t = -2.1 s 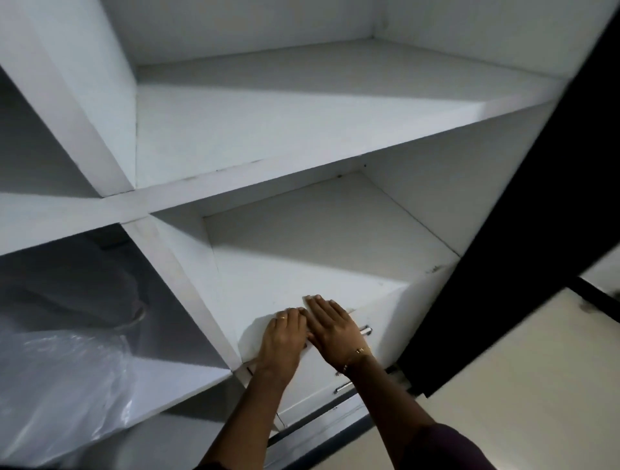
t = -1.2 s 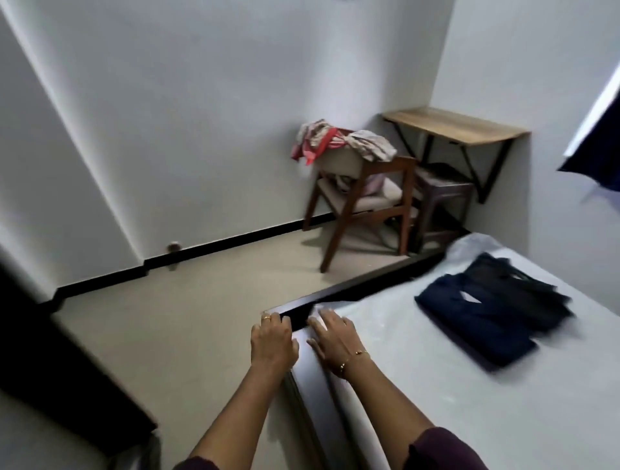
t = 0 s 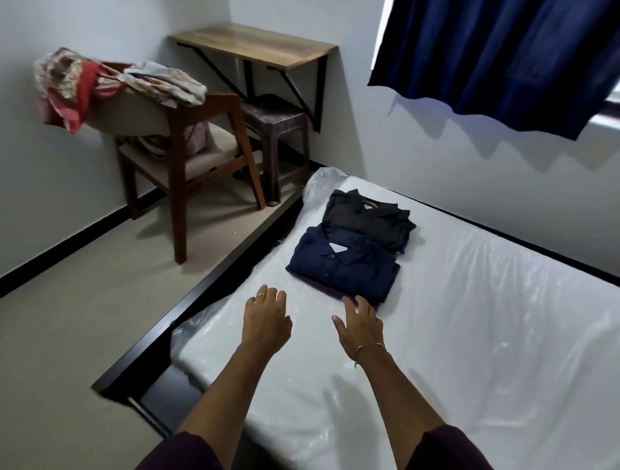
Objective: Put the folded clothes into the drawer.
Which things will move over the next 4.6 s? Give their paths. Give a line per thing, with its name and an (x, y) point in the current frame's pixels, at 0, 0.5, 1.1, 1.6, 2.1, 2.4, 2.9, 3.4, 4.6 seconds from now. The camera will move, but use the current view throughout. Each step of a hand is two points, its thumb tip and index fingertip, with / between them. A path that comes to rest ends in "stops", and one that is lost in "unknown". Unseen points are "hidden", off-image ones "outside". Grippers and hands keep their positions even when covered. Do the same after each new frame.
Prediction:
left hand: (278, 329)/(270, 309) (241, 338)/(236, 312) outside outside outside outside outside outside (276, 297)/(262, 282)
right hand: (326, 318)/(338, 301) (285, 335)/(292, 311) outside outside outside outside outside outside (266, 289)/(253, 262)

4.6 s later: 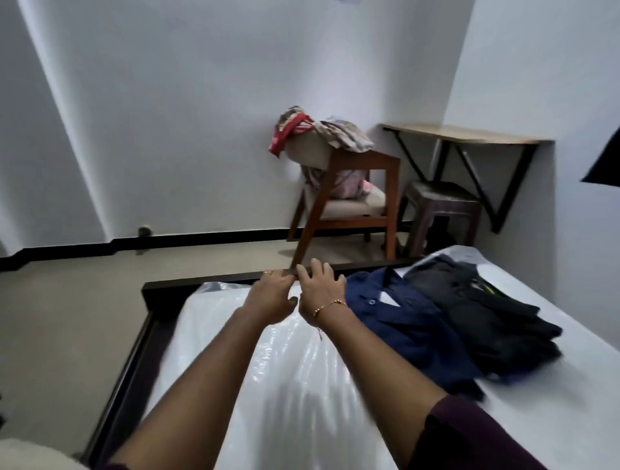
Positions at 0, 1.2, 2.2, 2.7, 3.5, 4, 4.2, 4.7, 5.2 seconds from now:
folded clothes stack with navy polo on top: (407, 325) (371, 335) (215, 335) (167, 328) outside outside outside outside hidden
left hand: (290, 307)/(290, 285) (332, 309)/(335, 315) (125, 317)/(158, 337) (90, 326)/(98, 324) outside outside outside outside outside

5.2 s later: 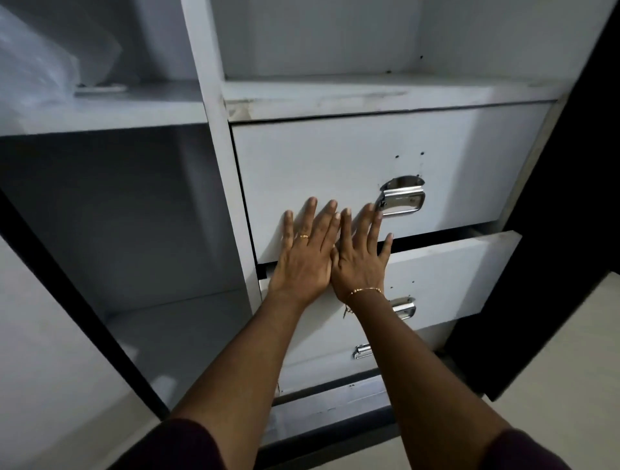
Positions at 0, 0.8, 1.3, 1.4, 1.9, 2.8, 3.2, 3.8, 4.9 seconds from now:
white drawer with metal handle: (392, 300) (381, 286) (358, 283) stops
white drawer with metal handle: (349, 357) (349, 357) (349, 357) (365, 356) (369, 363) (376, 365) (407, 425) outside outside
left hand: (327, 244)/(330, 207) (332, 276)/(337, 237) (345, 391)/(358, 354) (346, 389)/(357, 352) (354, 390)/(352, 347) (372, 416)/(359, 354) outside/(384, 431) outside outside/(489, 455)
right hand: (320, 239)/(339, 208) (330, 259)/(343, 226) unknown

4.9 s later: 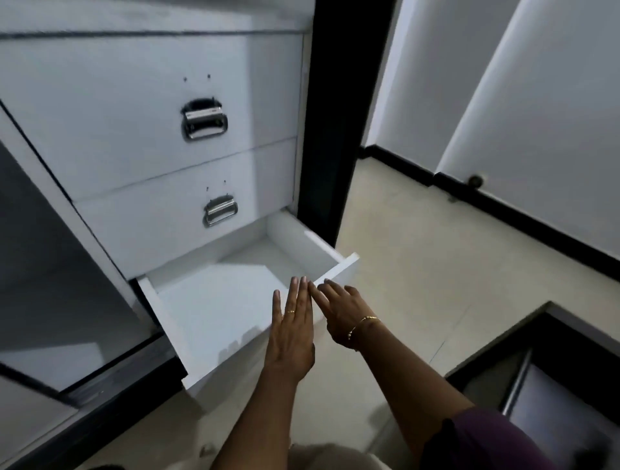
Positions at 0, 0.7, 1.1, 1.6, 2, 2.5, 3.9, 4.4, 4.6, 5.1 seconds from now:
folded clothes stack with black polo on top: hidden hidden hidden hidden hidden outside outside (360, 332) (280, 308) (253, 281)
left hand: (304, 331)/(302, 286) outside unknown
right hand: (319, 332)/(302, 284) outside unknown

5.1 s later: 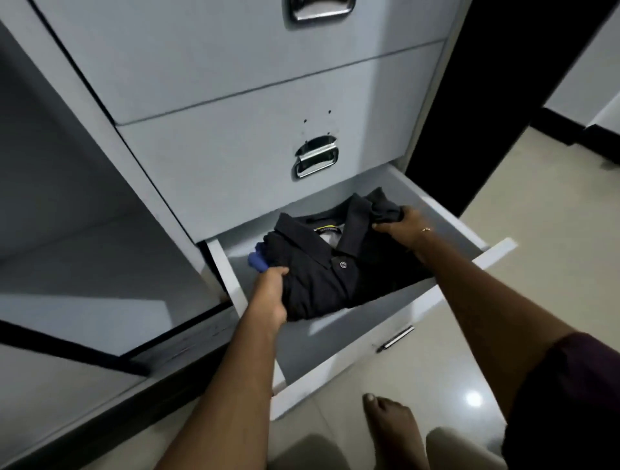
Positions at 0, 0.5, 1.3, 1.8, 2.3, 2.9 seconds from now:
white drawer with metal handle: (387, 334) (387, 334) (403, 312) (334, 248) (317, 229) (316, 226)
folded clothes stack with black polo on top: (337, 259) (330, 294) (323, 283) (323, 283) hidden hidden
left hand: (282, 278)/(284, 275) (288, 290)/(286, 291) (331, 319)/(308, 288) (281, 237)/(257, 199) (268, 221)/(262, 180) (259, 223)/(262, 188)
right hand: (360, 231)/(380, 224) (355, 269)/(371, 248) (315, 297)/(321, 263) (267, 226)/(281, 195) unknown

